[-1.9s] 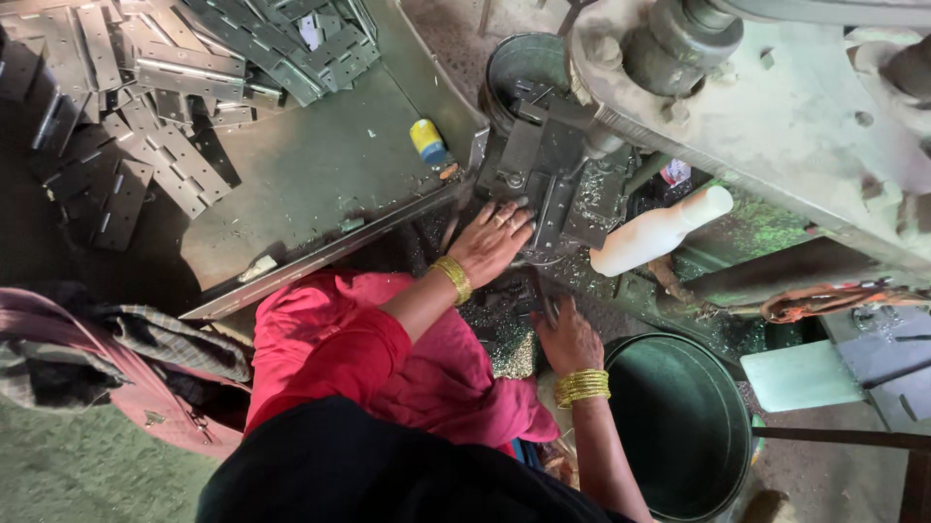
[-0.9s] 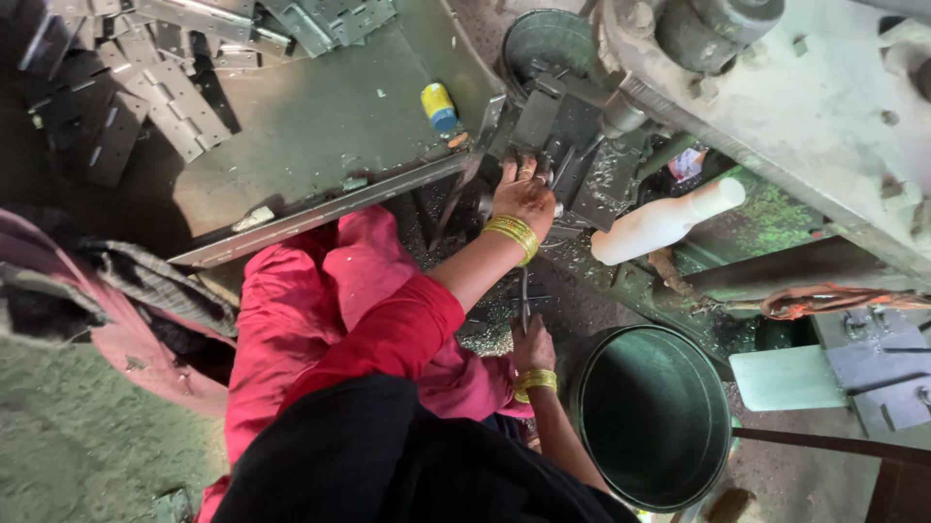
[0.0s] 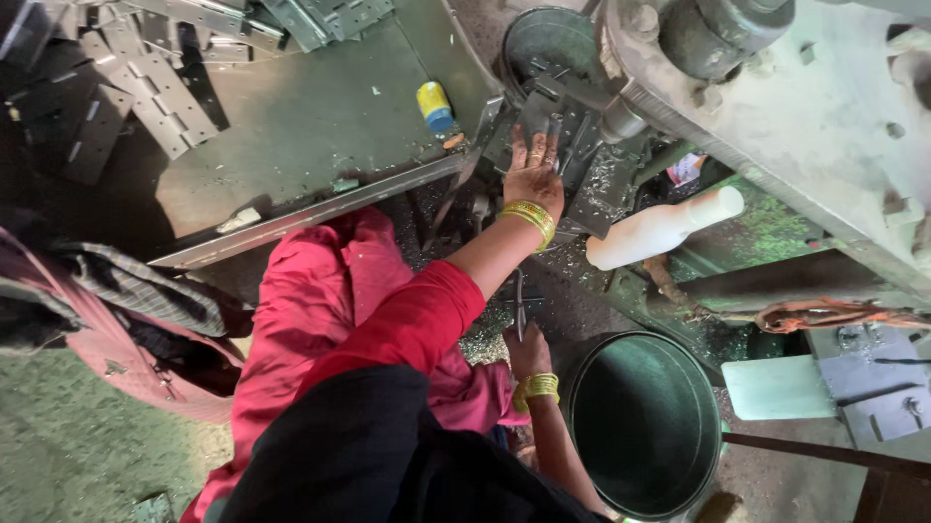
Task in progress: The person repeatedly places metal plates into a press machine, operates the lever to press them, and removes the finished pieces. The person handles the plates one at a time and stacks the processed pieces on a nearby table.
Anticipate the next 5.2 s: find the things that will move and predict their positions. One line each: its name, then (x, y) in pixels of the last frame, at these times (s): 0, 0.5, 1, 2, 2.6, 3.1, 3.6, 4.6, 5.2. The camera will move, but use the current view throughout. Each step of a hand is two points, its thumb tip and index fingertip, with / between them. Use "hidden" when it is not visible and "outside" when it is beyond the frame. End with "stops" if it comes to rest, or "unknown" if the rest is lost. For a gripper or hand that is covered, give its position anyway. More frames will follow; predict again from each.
metal press lever: (521, 317) (538, 312) (549, 299) (541, 309) (553, 298) (534, 323) (535, 332) (550, 301) (523, 317)
steel hinge plate: (170, 112) (170, 112) (167, 75) (562, 171) (557, 145) (566, 134) (582, 122) hidden hidden
steel hinge plate: hidden hidden hidden hidden hidden hidden hidden (564, 199) (562, 176)
left hand: (555, 180)/(553, 153) (539, 173)/(541, 152) (236, 149)/(212, 138) (548, 201)/(551, 183) (556, 196)/(553, 179) (566, 177)/(572, 146) (569, 167)/(573, 146) (544, 220)/(552, 197) (534, 220)/(542, 198)
right hand: (508, 327)/(526, 331) (523, 336)/(546, 335) (563, 300)/(578, 287) (525, 320)/(541, 322) (527, 325)/(544, 327) (530, 326)/(542, 331) (513, 331)/(527, 338) (535, 315)/(559, 299) (518, 327)/(528, 333)

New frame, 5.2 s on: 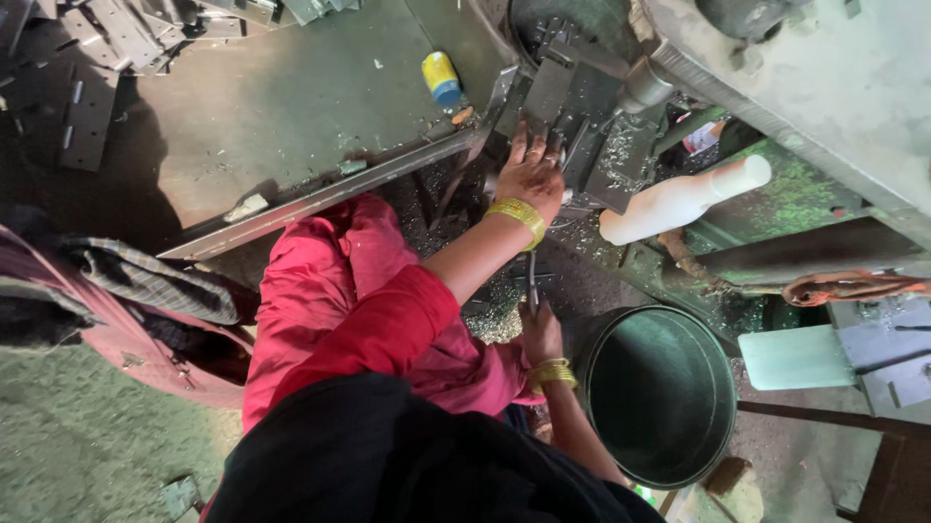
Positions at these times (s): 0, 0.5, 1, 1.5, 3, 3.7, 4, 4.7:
metal press lever: (532, 293) (551, 294) (551, 294) (550, 287) (563, 288) (569, 286) (563, 291) (545, 298)
steel hinge plate: (573, 148) (584, 148) (580, 142) (579, 125) (590, 115) (590, 115) (590, 115) hidden
steel hinge plate: hidden hidden hidden hidden (215, 108) (567, 67) (570, 177) (583, 149)
left hand: (546, 195)/(554, 172) (558, 189)/(558, 162) (546, 187)/(550, 170) (548, 168)/(549, 150) (207, 115)/(203, 122) (534, 105)/(539, 84) (560, 192)/(557, 156) (565, 172)/(564, 145)
right hand: (528, 304)/(538, 310) (538, 301)/(552, 304) (536, 312)/(552, 316) (530, 312)/(544, 314) (584, 277)/(602, 263) (562, 290)/(587, 280) (550, 294)/(576, 274) (536, 303)/(552, 304)

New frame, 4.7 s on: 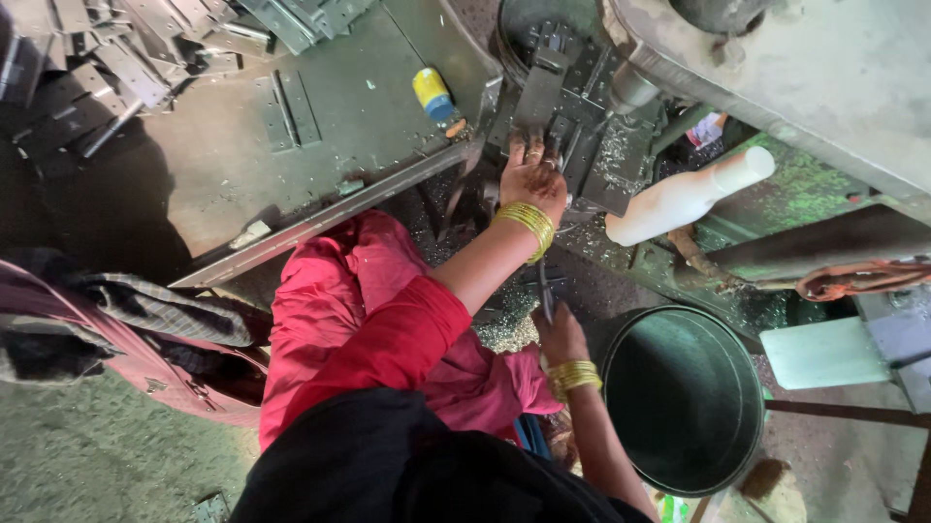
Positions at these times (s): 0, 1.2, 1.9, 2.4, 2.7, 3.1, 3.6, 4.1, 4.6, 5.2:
metal press lever: (547, 301) (533, 307) (558, 274) (566, 268) (540, 307) (540, 304) (548, 295) (577, 263) (588, 261) (591, 269)
steel hinge plate: (569, 150) (577, 98) hidden hidden hidden hidden hidden hidden hidden hidden
steel hinge plate: hidden hidden hidden (564, 161) (573, 148) (570, 128) (586, 116) (594, 120) stops
left hand: (552, 174)/(549, 147) (564, 134)/(568, 105) (582, 183)/(595, 168) (544, 206)/(540, 198) (559, 184)/(550, 180) (554, 173)/(549, 173) (564, 161)/(558, 155) (510, 203)/(504, 162) (580, 92)/(579, 59) (608, 56)/(594, 36)
right hand: (539, 306)/(555, 307) (525, 314)/(539, 313) (574, 260)/(588, 244) (552, 281)/(572, 258) (526, 316)/(542, 317) (532, 310)/(550, 308) (537, 303)/(558, 305) (581, 290)/(597, 277) (597, 287)/(611, 277) (597, 289)/(608, 269)

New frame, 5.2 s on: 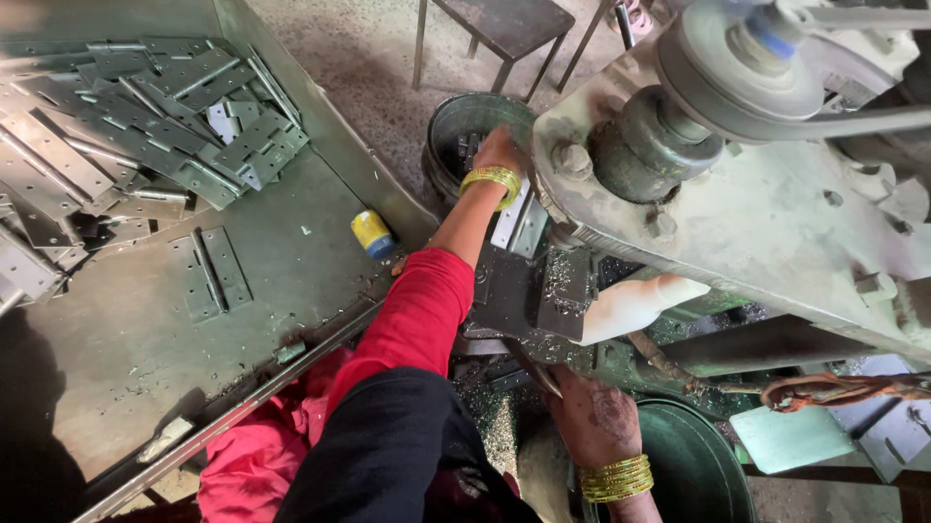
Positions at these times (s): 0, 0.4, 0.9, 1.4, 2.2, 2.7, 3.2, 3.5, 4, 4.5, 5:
metal press lever: (538, 375) (515, 361) (544, 368) (544, 368) (519, 364) (511, 391) (497, 394) (512, 387) (518, 395) (515, 383) (506, 399)
steel hinge plate: (209, 272) (209, 272) (209, 272) (209, 272) (209, 272) (209, 272) (209, 272) (209, 272) (209, 272) (220, 263) (400, 313)
steel hinge plate: (519, 221) (453, 180) (431, 424) (448, 409) (497, 263) (505, 241) (509, 215) (508, 207) (506, 231) stops
left hand: (523, 146)/(507, 126) (424, 147)/(387, 87) (429, 372)/(431, 343) (423, 375)/(430, 350) (480, 290)/(482, 253) (494, 282)/(486, 261) (484, 272)/(490, 243) (492, 248)/(489, 220) (369, 286)/(360, 254) (246, 270)/(191, 250) (377, 290)/(379, 275)
right hand: (548, 396)/(556, 371) (513, 372)/(529, 348) (447, 402)/(443, 393) (458, 411)/(449, 403) (532, 382)/(542, 372) (506, 416)/(524, 414) (493, 410)/(513, 400) (503, 414)/(521, 408) (520, 417)/(549, 394) (533, 395)/(548, 382) (514, 403)/(533, 389)

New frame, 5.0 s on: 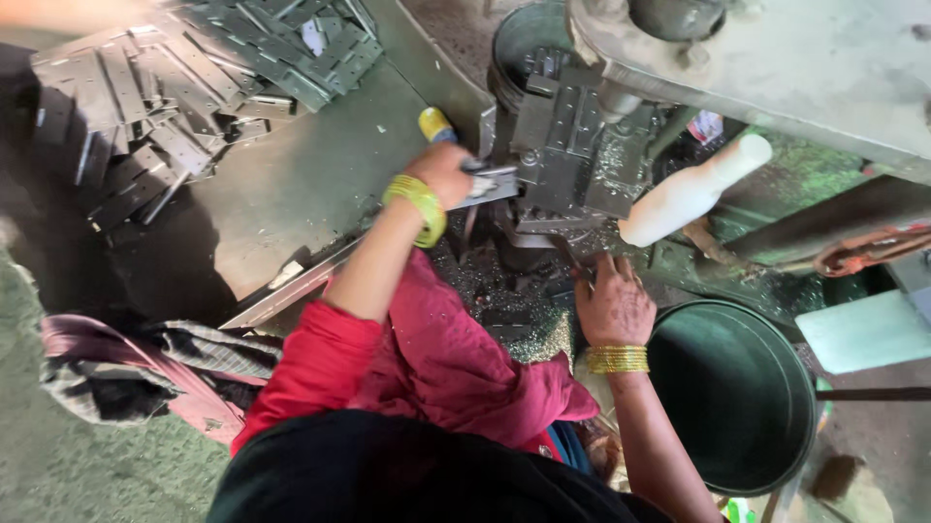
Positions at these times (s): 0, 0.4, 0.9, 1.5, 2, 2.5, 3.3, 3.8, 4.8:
metal press lever: (572, 266) (577, 271) (578, 291) (573, 304) (562, 315) (570, 312) (590, 267) (564, 311) (573, 306)
steel hinge plate: (484, 185) (581, 184) (569, 169) (580, 146) (588, 128) (590, 101) hidden hidden hidden
steel hinge plate: hidden hidden hidden hidden hidden hidden (588, 162) (582, 152) (585, 132)
left hand: (464, 180)/(467, 171) (569, 210)/(559, 185) (565, 200)/(558, 177) (567, 195)/(565, 179) (575, 177)/(573, 159) (578, 148)/(578, 126) (581, 189)/(574, 182) (564, 192)/(560, 190) (561, 160)/(563, 140)
right hand: (579, 274)/(598, 265) (560, 289)/(584, 254) (563, 300)/(584, 278) (561, 321)/(578, 328) (558, 322)/(577, 325) (555, 322)/(575, 323) (583, 281)/(598, 263) (557, 321)/(569, 325) (553, 319)/(568, 327)

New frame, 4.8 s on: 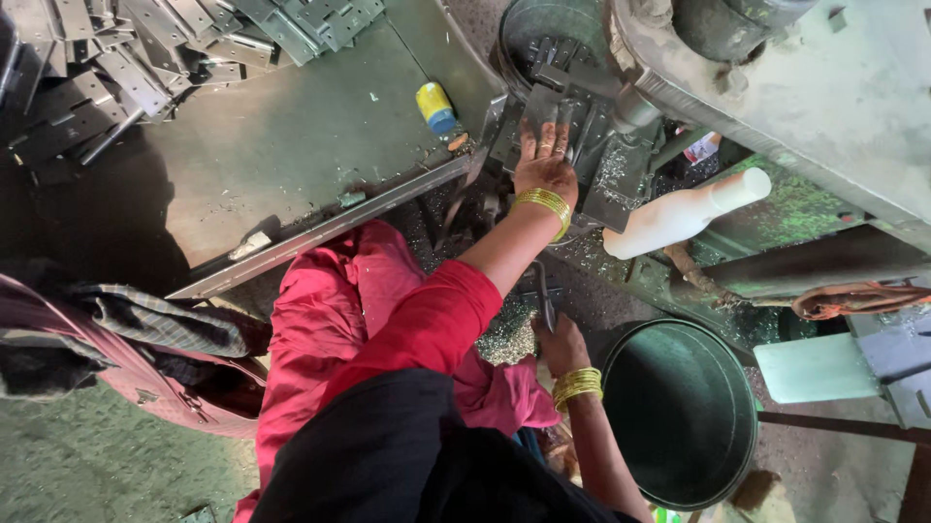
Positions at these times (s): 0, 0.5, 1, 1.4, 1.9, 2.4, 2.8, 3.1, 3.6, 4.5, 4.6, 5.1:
metal press lever: (548, 311) (536, 328) (541, 325) (586, 302) (574, 286) (567, 279) (562, 290) (542, 325) (543, 324) (539, 325) (541, 321) (566, 299)
steel hinge plate: (582, 138) (572, 130) (570, 119) (589, 125) (589, 125) (589, 125) (589, 125) hidden hidden hidden hidden hidden
steel hinge plate: hidden hidden hidden hidden (385, 88) (510, 189) (561, 197) (572, 166) (576, 152) (590, 119) (570, 119) (574, 128)
left hand: (553, 163)/(556, 142) (561, 164)/(553, 155) (563, 154)/(559, 133) (391, 110)/(385, 89) (367, 121)/(363, 110) (484, 189)/(491, 142) (548, 216)/(541, 202) (552, 197)/(556, 179) (543, 197)/(535, 192) (557, 168)/(563, 141) (549, 170)/(555, 138) (562, 202)/(572, 179)
right hand: (527, 323)/(541, 332) (531, 334)/(545, 341) (531, 327)/(549, 331) (591, 319)/(602, 306) (597, 302)/(604, 293) (574, 292)/(592, 283) (543, 308)/(570, 277) (528, 328)/(545, 332) (533, 327)/(547, 333) (524, 334)/(539, 340) (531, 331)/(555, 329) (587, 288)/(614, 263)

